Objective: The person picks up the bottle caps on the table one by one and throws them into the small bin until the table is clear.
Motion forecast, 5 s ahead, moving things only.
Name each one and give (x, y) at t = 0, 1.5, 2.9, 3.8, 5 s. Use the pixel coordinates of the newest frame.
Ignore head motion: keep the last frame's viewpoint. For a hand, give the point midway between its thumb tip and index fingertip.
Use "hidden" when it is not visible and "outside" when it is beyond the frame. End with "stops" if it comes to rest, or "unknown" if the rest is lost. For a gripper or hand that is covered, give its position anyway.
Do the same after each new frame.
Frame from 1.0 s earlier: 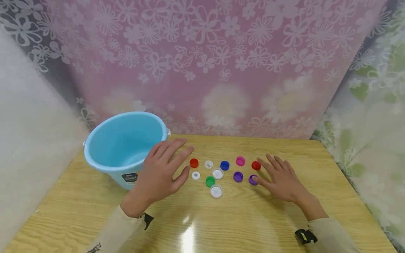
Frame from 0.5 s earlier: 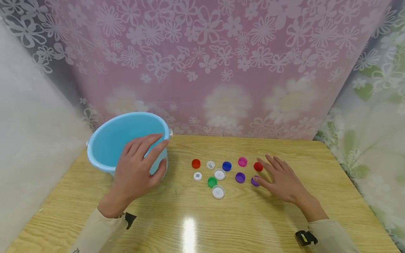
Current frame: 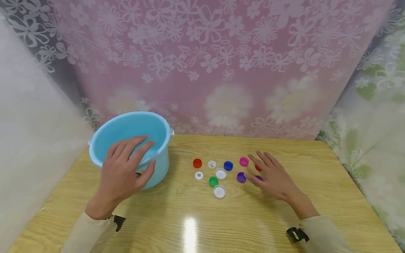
left hand: (157, 150) (132, 160) (134, 168) stops

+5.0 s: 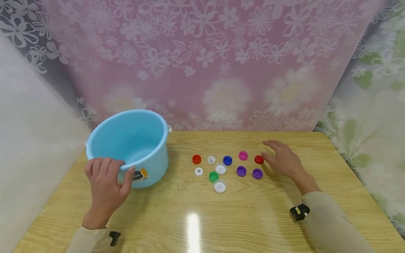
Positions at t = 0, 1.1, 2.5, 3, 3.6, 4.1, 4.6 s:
red bottle cap: (259, 160) (259, 160) (257, 158) (258, 157) (256, 150) (252, 148) (242, 145)
right hand: (266, 148) (261, 158) (261, 158) (262, 156) (261, 151) (257, 148) (247, 144)

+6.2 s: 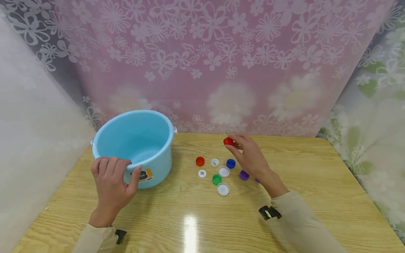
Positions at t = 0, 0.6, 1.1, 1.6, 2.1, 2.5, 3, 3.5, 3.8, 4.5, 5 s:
red bottle cap: (228, 142) (221, 140) (214, 141) (208, 139) (202, 134) (190, 131) (175, 135) (167, 141) (165, 143) (159, 144) (156, 145)
right hand: (231, 142) (224, 142) (216, 142) (210, 141) (204, 135) (192, 132) (178, 136) (170, 142) (168, 143) (161, 145) (159, 146)

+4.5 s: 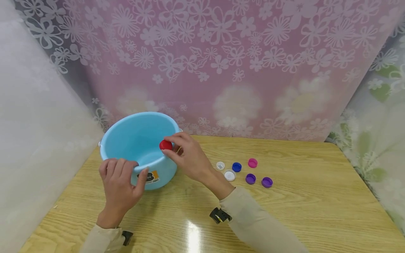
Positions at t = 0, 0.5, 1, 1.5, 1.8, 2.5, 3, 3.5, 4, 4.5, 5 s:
right hand: (168, 147) (166, 148) (166, 147) (166, 147) (166, 147) (198, 139) (239, 146) (263, 164) (266, 174) (266, 181) (268, 182)

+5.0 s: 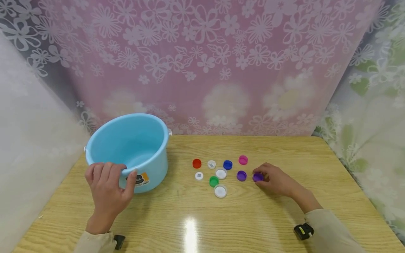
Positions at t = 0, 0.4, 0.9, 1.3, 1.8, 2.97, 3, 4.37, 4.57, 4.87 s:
purple bottle cap: (258, 177) (257, 177) (258, 177) (257, 169) (256, 159) (255, 141) (255, 141) (226, 135) (220, 134) (210, 131)
right hand: (258, 178) (258, 178) (258, 176) (258, 169) (257, 160) (255, 141) (255, 141) (227, 136) (222, 135) (211, 132)

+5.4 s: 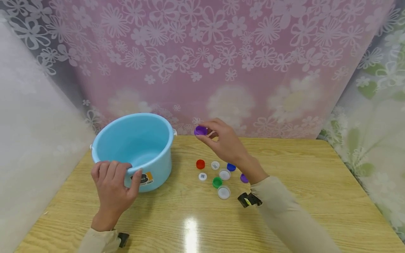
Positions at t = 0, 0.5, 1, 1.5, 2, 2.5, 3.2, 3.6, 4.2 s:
purple bottle cap: (201, 131) (183, 133) (165, 139) (159, 142) (159, 143) (159, 144) (158, 152) stops
right hand: (202, 132) (184, 134) (168, 139) (161, 143) (160, 144) (161, 144) (188, 141) (235, 143) (256, 158)

